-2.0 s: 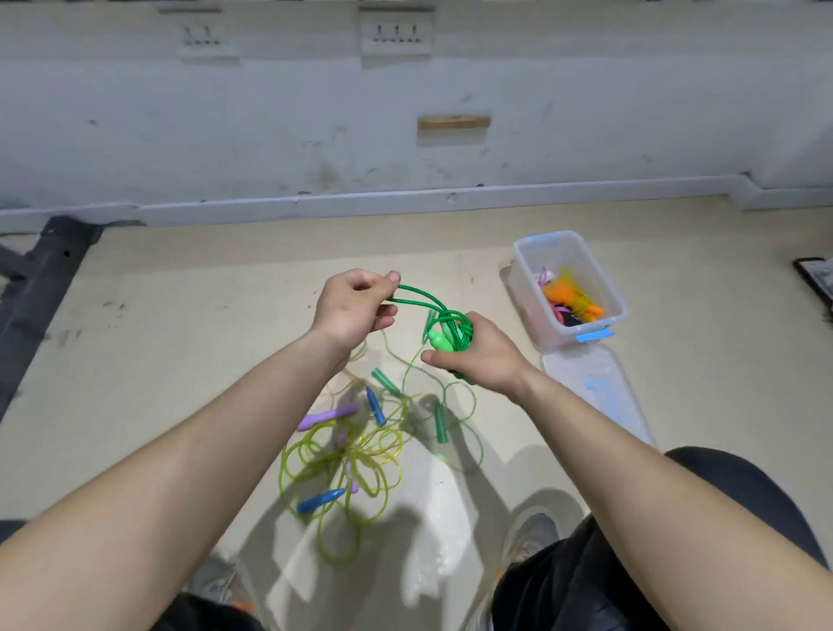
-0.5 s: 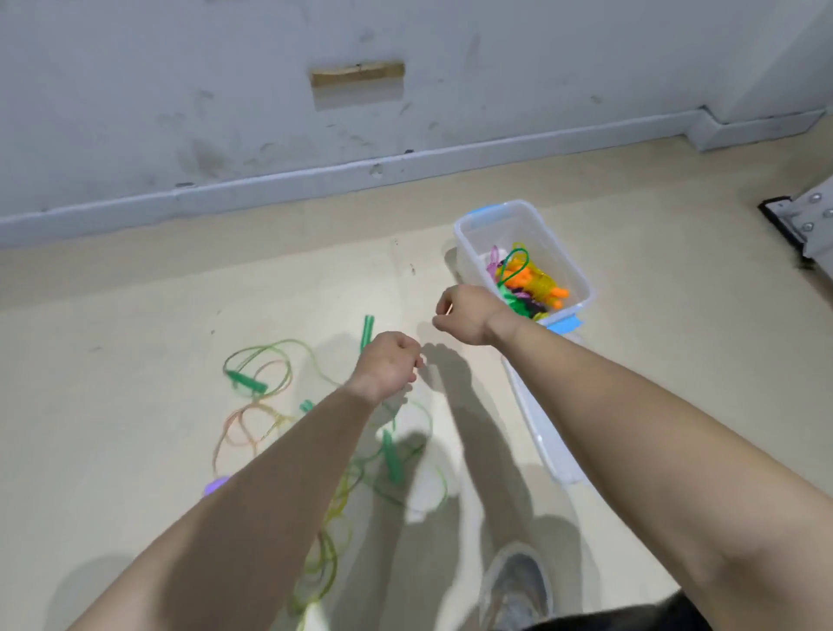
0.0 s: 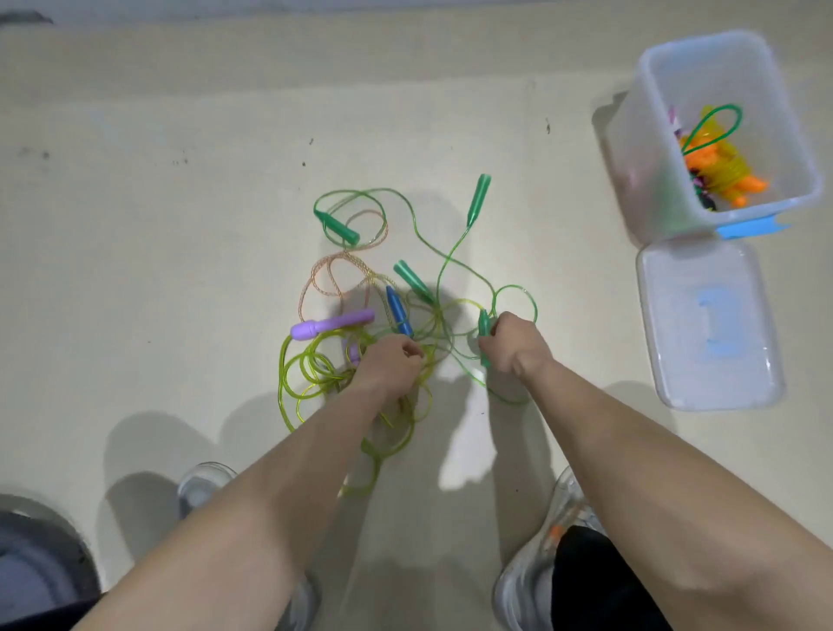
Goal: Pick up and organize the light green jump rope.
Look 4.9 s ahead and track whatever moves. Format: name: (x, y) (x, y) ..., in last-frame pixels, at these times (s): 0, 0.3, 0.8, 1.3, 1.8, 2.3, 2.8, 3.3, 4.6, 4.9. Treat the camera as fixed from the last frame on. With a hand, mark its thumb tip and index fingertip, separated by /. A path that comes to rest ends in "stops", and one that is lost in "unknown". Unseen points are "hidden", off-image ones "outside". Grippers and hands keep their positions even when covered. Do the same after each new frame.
light green jump rope with green handles: (484, 336) (458, 337) (407, 342) (325, 341) (357, 339) (179, 399) (195, 244) (403, 326) (379, 312) (332, 275)
left hand: (417, 359)/(424, 360) (463, 314)/(463, 339) (438, 372)/(388, 415) (282, 330)/(326, 332) (349, 354)/(375, 421) (111, 197)/(184, 264) outside/(38, 243) (474, 318)/(468, 330) (413, 304)/(438, 312) (338, 194)/(383, 263)
right hand: (482, 339)/(494, 340) (457, 354)/(462, 342) (405, 399)/(388, 368) (378, 338)/(367, 369) (625, 58)/(565, 98) (364, 391)/(337, 426) (758, 137)/(748, 131) unknown

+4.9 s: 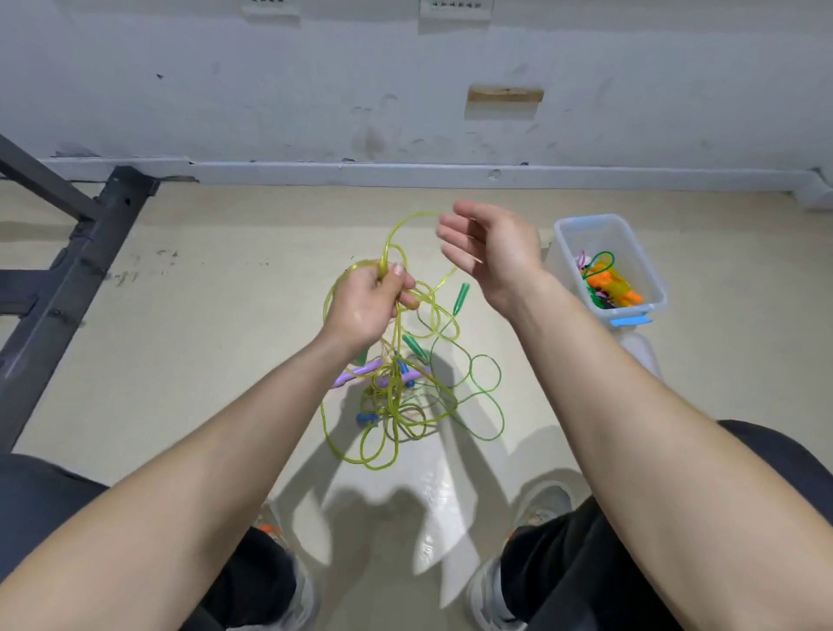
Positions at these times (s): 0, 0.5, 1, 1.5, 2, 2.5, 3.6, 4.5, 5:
light green jump rope with green handles: (393, 289) (348, 235) (404, 299) (408, 361) (399, 357) (413, 371) (369, 380) (387, 387) (371, 369)
left hand: (397, 264)/(410, 287) (326, 176)/(347, 187) (388, 277)/(399, 293) (424, 328)/(425, 353) (394, 290)/(400, 307) (396, 356)/(363, 366) (390, 327)/(400, 341) (410, 353)/(431, 360) (382, 338)/(382, 323)
right hand: (465, 214)/(455, 216) (416, 349)/(419, 366) (445, 192)/(442, 212) (502, 205)/(496, 220) (423, 354)/(410, 351) (455, 318)/(443, 341) (378, 347)/(388, 351) (425, 326)/(427, 322) (419, 332)/(449, 332)

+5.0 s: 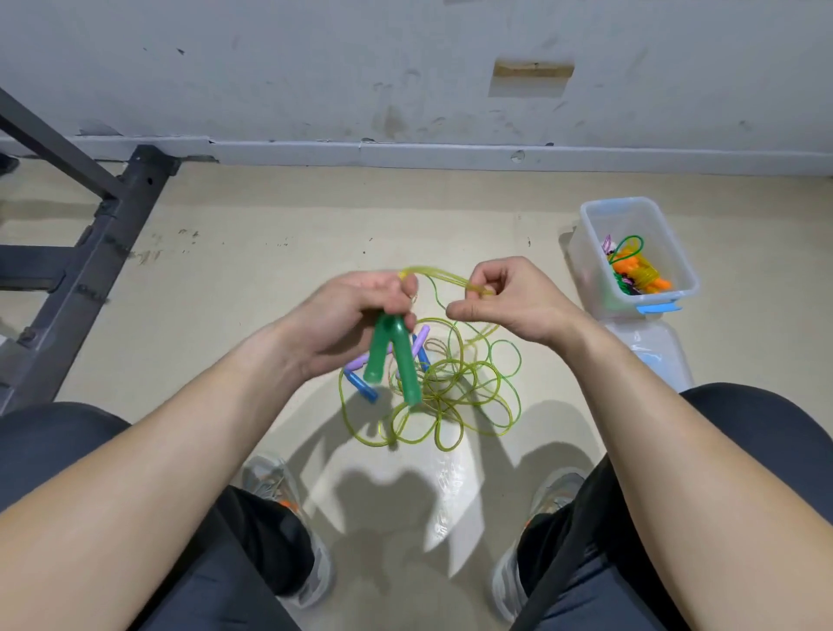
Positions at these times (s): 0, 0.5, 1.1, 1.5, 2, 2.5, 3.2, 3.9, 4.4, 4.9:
light green jump rope with green handles: (396, 345) (359, 253) (355, 309) (392, 354) (418, 356) (388, 328) (383, 314) (382, 288) (399, 331) (388, 323)
left hand: (408, 313)/(408, 297) (307, 260)/(325, 251) (350, 274)/(375, 278) (418, 322)/(421, 348) (430, 317)/(443, 321) (385, 278)/(399, 271) (372, 272)/(378, 265) (369, 263)/(366, 245) (405, 297)/(420, 278) (389, 287)/(404, 266)
right hand: (445, 309)/(476, 309) (528, 226)/(520, 260) (558, 257)/(546, 218) (424, 328)/(411, 332) (444, 274)/(451, 278) (410, 319)/(392, 319) (381, 353)/(360, 340) (376, 358)/(366, 357) (441, 284)/(440, 304) (431, 309)/(417, 312)

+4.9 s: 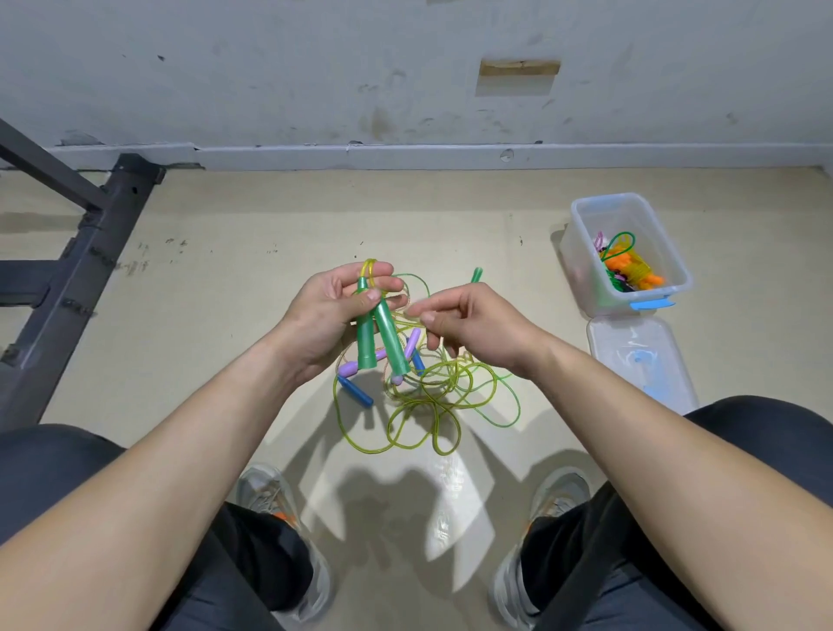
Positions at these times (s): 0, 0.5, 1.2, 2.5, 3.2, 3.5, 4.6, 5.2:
light green jump rope with green handles: (379, 332) (380, 322) (359, 335) (388, 347) stops
left hand: (379, 296)/(393, 273) (376, 281)/(388, 261) (354, 312)/(355, 285) (407, 324)/(413, 309) (395, 312)/(397, 315) (391, 303)/(395, 310) (404, 316)/(410, 314) (401, 317)/(410, 307)
right hand: (422, 316)/(408, 321) (386, 330)/(395, 348) (351, 349)/(379, 365) (419, 314)/(420, 320) (401, 310)/(410, 316) (402, 313)/(408, 311) (413, 307)/(405, 302) (422, 294)/(415, 292)

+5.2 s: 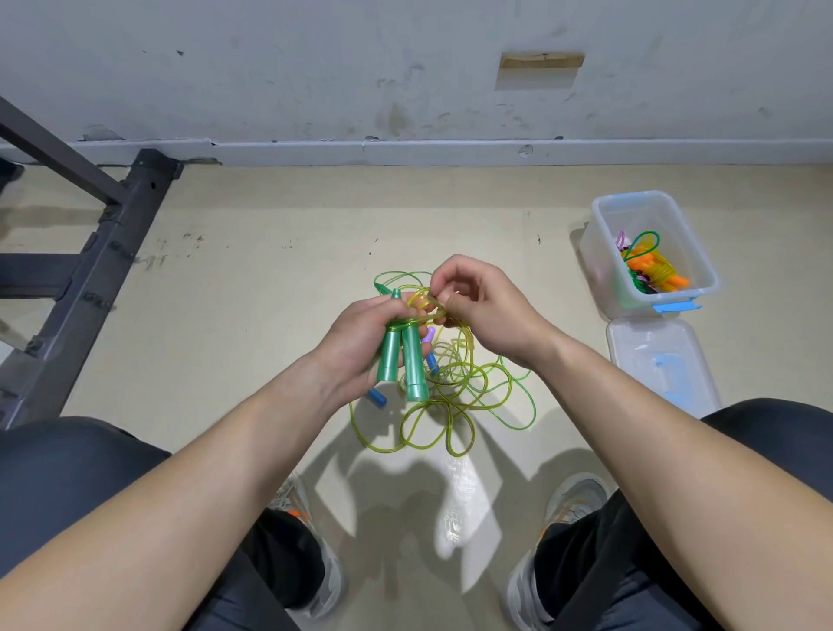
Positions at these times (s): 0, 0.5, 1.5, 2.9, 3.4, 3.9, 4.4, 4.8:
light green jump rope with green handles: (406, 346) (402, 347) (390, 333) (344, 276) (345, 290) (394, 321) (404, 329) (400, 321)
left hand: (420, 318)/(429, 308) (418, 318)/(430, 312) (386, 327)/(386, 334) (295, 258)/(301, 260) (313, 284)/(313, 285) (413, 298)/(421, 295) (419, 288)/(429, 295) (405, 282)/(412, 296)
right hand: (442, 295)/(435, 292) (422, 316)/(425, 305) (420, 310)/(436, 339) (479, 332)/(465, 356) (514, 364)/(522, 381) (424, 325)/(424, 279) (431, 291)/(452, 322) (400, 348)/(444, 362)

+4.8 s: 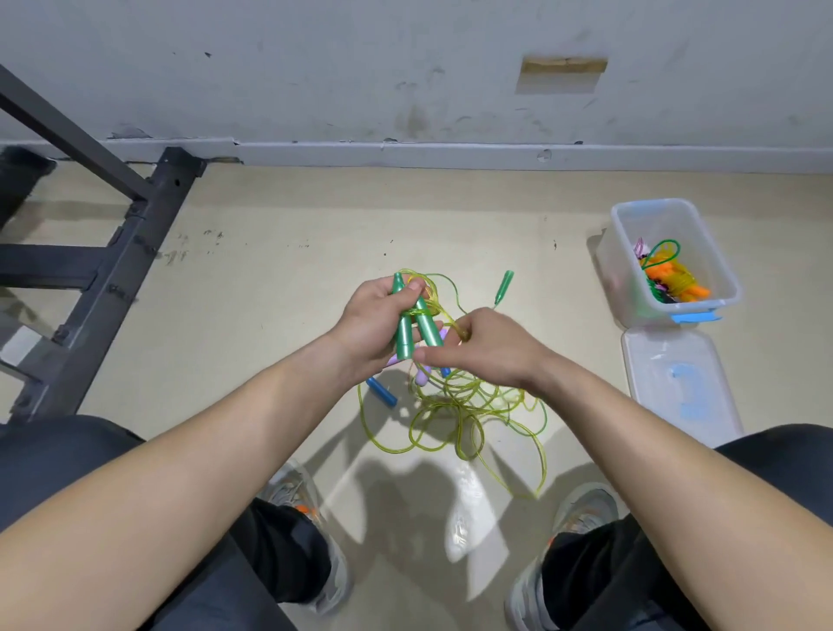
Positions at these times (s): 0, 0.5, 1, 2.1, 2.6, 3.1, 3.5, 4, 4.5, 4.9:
light green jump rope with green handles: (415, 323) (422, 322) (425, 332) (438, 307) (447, 301) (443, 317) (453, 345) (460, 297) (441, 306) (481, 345)
left hand: (421, 285)/(428, 299) (427, 277)/(438, 294) (435, 289)/(442, 309) (421, 252)/(441, 267) (429, 261)/(448, 271) (447, 281)/(416, 303) (445, 300)/(431, 322) (436, 262)/(437, 286) (430, 286)/(419, 291) (463, 306)/(460, 319)
right hand: (414, 350)/(458, 365) (410, 332)/(429, 367) (461, 272)/(468, 308) (451, 276)/(431, 323) (476, 281)/(449, 328) (459, 293)/(443, 342) (455, 299)/(455, 369) (475, 289)/(491, 311) (453, 330)/(466, 350) (463, 313)/(489, 314)

